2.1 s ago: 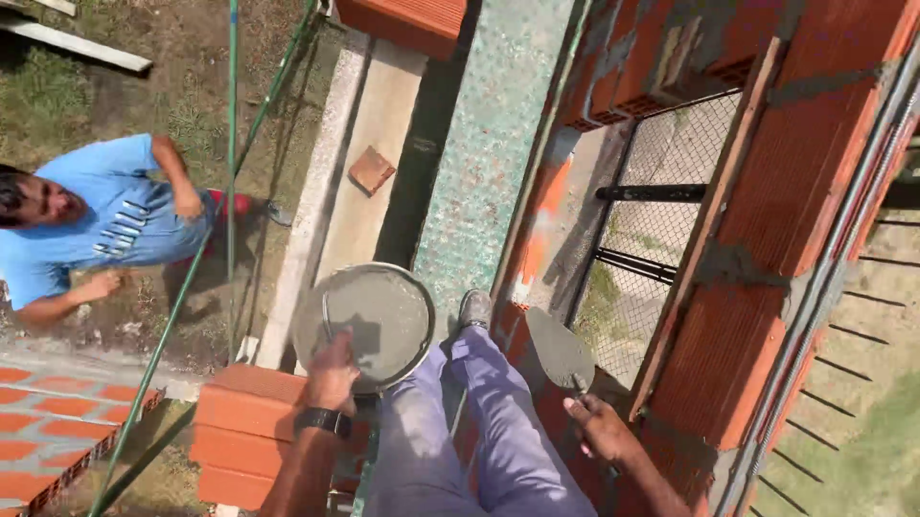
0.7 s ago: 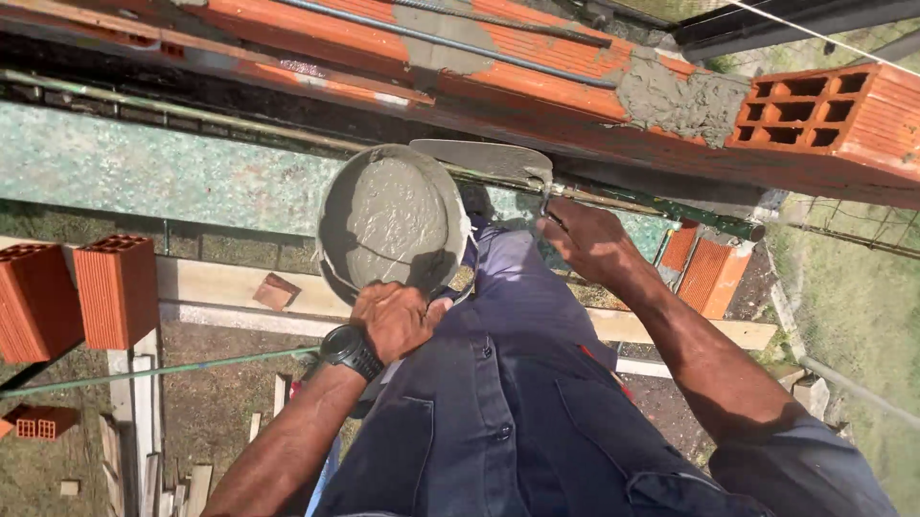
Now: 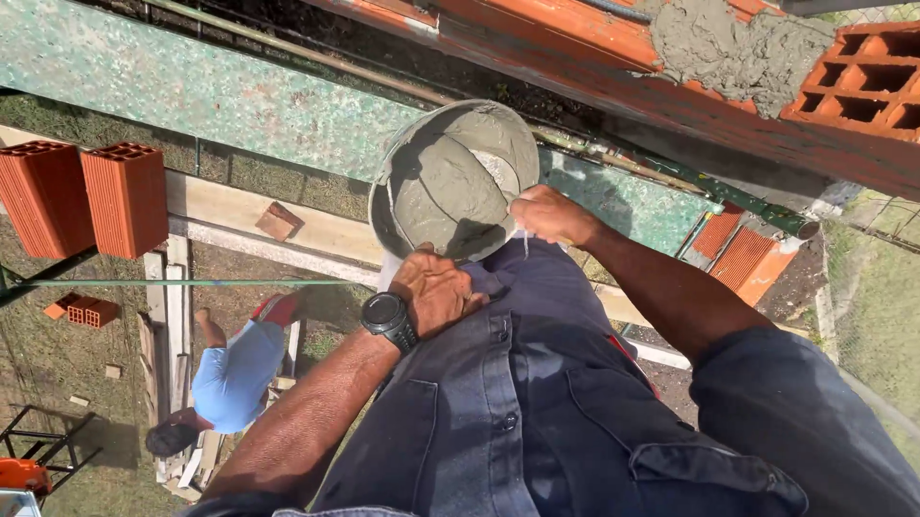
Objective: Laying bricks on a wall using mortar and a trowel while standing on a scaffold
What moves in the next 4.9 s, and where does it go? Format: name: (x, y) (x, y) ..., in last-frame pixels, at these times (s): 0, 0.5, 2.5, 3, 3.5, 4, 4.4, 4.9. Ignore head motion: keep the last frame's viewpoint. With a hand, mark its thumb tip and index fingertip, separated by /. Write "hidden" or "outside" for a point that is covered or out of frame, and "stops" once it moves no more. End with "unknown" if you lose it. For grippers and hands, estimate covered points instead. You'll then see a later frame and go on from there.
gray mortar bucket: (454, 182) (484, 179) (477, 165) (482, 169) (465, 160) (460, 166) (454, 174) (450, 180)
trowel with wooden handle: (493, 175) (559, 178) (549, 132) (509, 155) (499, 153) (574, 88) outside (683, 22)
left hand: (487, 289)/(450, 293) (507, 289)/(467, 289) (495, 269)/(474, 273) (509, 293)/(481, 296) (499, 293)/(459, 295) (493, 282)/(458, 282) stops
right hand: (514, 207)/(522, 224) (601, 240)/(599, 235) (601, 197)/(609, 191) (516, 186)/(526, 205) (521, 192)/(527, 212) (624, 149)/(624, 173) (658, 65)/(679, 63) (736, 114)/(746, 96)

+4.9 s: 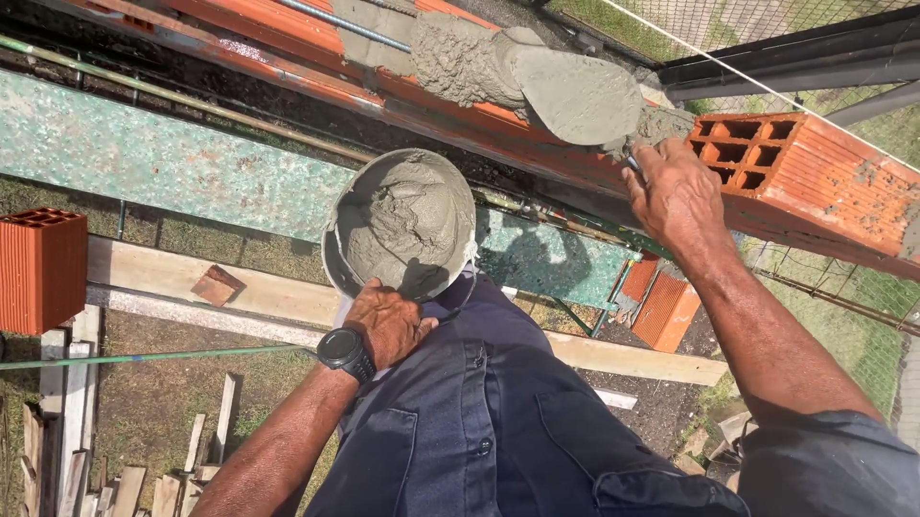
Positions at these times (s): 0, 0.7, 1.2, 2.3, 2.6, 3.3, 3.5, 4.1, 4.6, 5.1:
gray mortar bucket: (400, 227) (396, 222) (325, 186) (324, 190) (327, 191) (290, 184) (270, 178) (257, 163) (268, 167) (252, 168)
trowel with wooden handle: (582, 101) (706, 127) outside (529, 80) (647, 133) (535, 88) (668, 188) (466, 98) (488, 145) (554, 186)
left hand: (437, 321)/(405, 328) (427, 325)/(388, 329) (315, 294)/(287, 286) (304, 282)/(257, 279) (312, 287)/(266, 286) (243, 285)/(212, 264) (232, 271)/(195, 262) (209, 264)/(179, 253) (225, 260)/(181, 245) (191, 247)/(172, 242)
right hand: (629, 170)/(635, 157) (684, 197)/(686, 205) (395, 99)/(416, 111) (538, 159)/(548, 165) (628, 199)/(643, 208) (493, 167)/(483, 185) (592, 220)/(573, 230) (402, 150)/(387, 165) (424, 213)/(404, 215) (496, 183)/(481, 185)

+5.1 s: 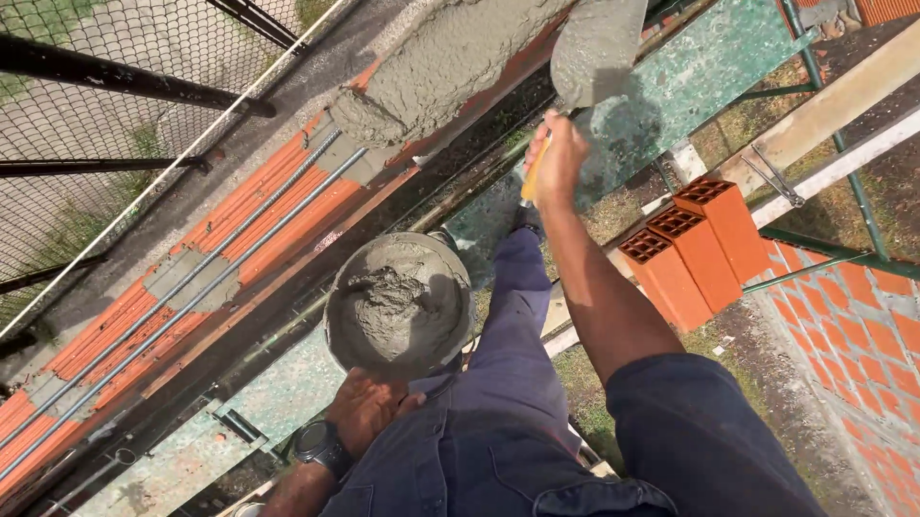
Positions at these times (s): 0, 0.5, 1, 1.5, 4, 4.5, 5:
gray mortar bucket: (398, 307) (382, 314) (390, 313) (418, 297) (626, 158) stops
trowel with wooden handle: (594, 55) (397, 166) (436, 109) (467, 161) hidden (716, 304) (676, 269)
orange hollow brick: (729, 227) (729, 227) (729, 227) (729, 227) (780, 216) (785, 244) (612, 231)
left hand: (421, 391)/(411, 394) (416, 393)/(386, 417) (423, 392)/(399, 415) (443, 373)/(420, 383) (788, 214)/(806, 176) (800, 282)/(779, 200) (675, 253)/(639, 163)
right hand: (545, 117)/(536, 134) (392, 250)/(392, 273) (461, 198)/(493, 211) (519, 252)/(542, 257) unknown

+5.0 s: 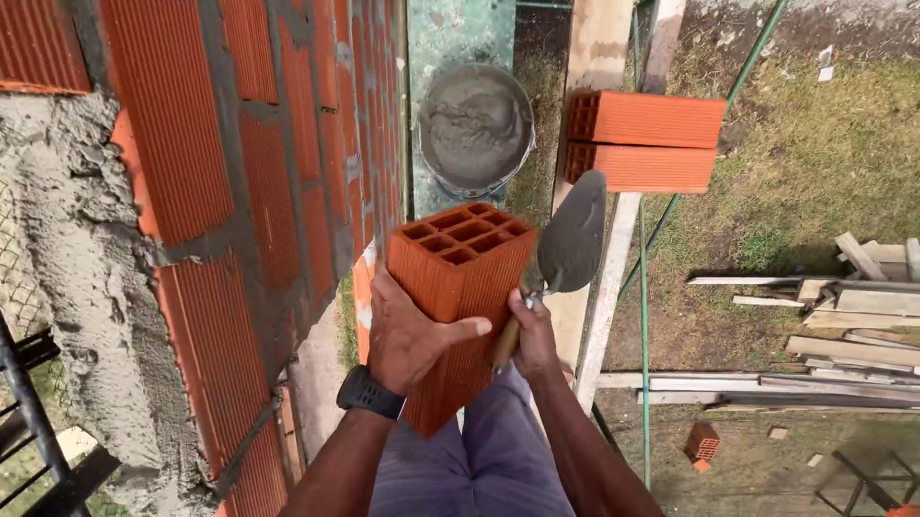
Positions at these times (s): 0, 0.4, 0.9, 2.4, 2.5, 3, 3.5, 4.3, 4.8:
trowel with wooden handle: (569, 241) (502, 164) (483, 138) (471, 134) (475, 151) (555, 120) (485, 149) (415, 84) (635, 217)
orange hollow brick: (457, 302) (409, 233) (416, 218) (424, 203) (426, 198) (426, 189) (419, 218) outside outside
left hand: (489, 324)/(388, 260) (416, 261)/(364, 220) (414, 254)/(370, 219) (409, 233)/(376, 182) (412, 230)/(379, 174) (423, 212)/(382, 149) (413, 245)/(376, 193) outside unknown
right hand: (511, 289)/(506, 286) (526, 208)/(537, 207) (492, 183)/(511, 176) (500, 168)/(504, 185) (497, 180)/(503, 191) (572, 173)/(567, 193) (516, 166)/(532, 181) (436, 293)/(473, 236) (635, 296)/(622, 296)

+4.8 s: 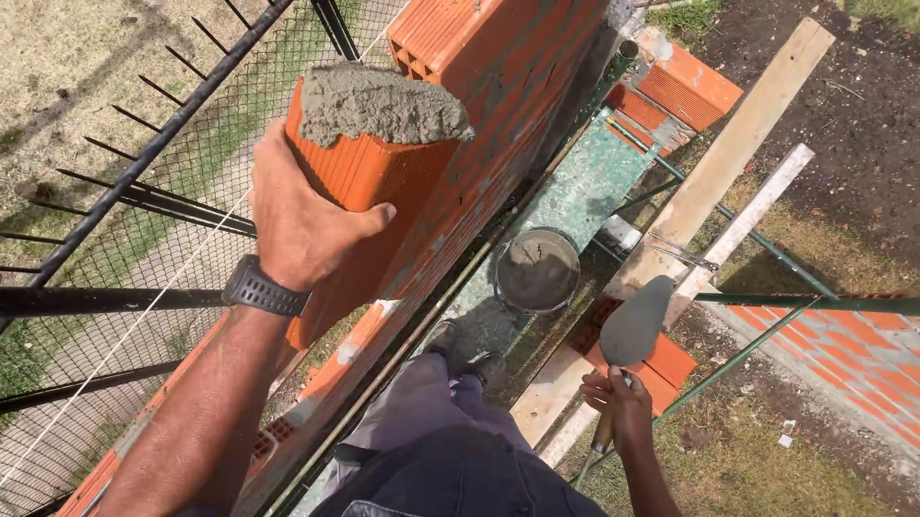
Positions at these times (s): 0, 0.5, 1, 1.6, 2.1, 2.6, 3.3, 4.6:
trowel with wooden handle: (634, 327) (652, 404) (615, 409) (598, 362) (507, 160) (382, 49) (358, 72) (427, 140)
orange hollow brick: (371, 180) (360, 145) (369, 137) (363, 142) (338, 129) (318, 149) (326, 150) (323, 131)
left hand: (389, 210)/(298, 121) (400, 141)/(324, 66) (409, 138)/(354, 72) (408, 141)/(355, 73) (378, 185)/(332, 119) (356, 186)/(332, 122) (353, 178)/(337, 126) (317, 185)/(307, 138)
right hand: (613, 366)/(603, 371) (635, 438)/(622, 444) (603, 446)/(596, 455) (586, 412)/(585, 425) (564, 233)/(573, 238) (449, 81)/(461, 105) (423, 85)/(451, 91) (517, 179)/(514, 197)

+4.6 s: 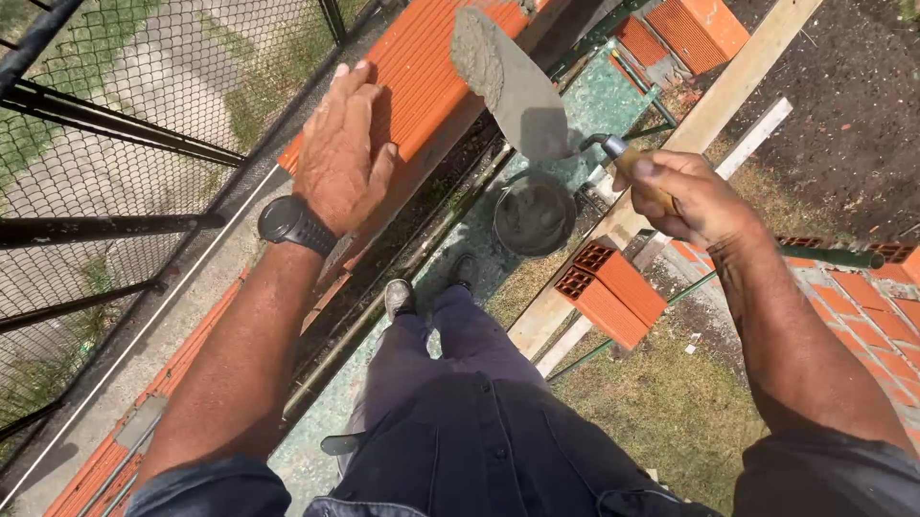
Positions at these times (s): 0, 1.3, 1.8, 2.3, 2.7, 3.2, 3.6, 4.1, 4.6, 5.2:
trowel with wooden handle: (523, 103) (610, 165) (593, 158) (462, 21) outside (451, 11) outside outside (396, 110) (538, 180)
orange hollow brick: (402, 83) (388, 126) (387, 109) (393, 110) (378, 105) (373, 115) (399, 104) (382, 110) (386, 131) (368, 162)
left hand: (389, 155)/(381, 92) (354, 185)/(326, 192) (332, 160)/(316, 177) (357, 149)/(340, 157) (349, 154)/(327, 185) (348, 158)/(334, 182) (365, 154)/(351, 165) (353, 159)/(333, 185) (350, 157)/(326, 187) (343, 166)/(330, 184)
right hand: (638, 168)/(621, 185) (581, 231)/(569, 235) (581, 264)/(572, 259) (526, 94)/(520, 118) (540, 45)/(537, 76) (520, 78)/(523, 100) (543, 60)/(537, 79) (537, 82)/(543, 97) (469, 160)/(483, 176) (515, 199)/(525, 194)

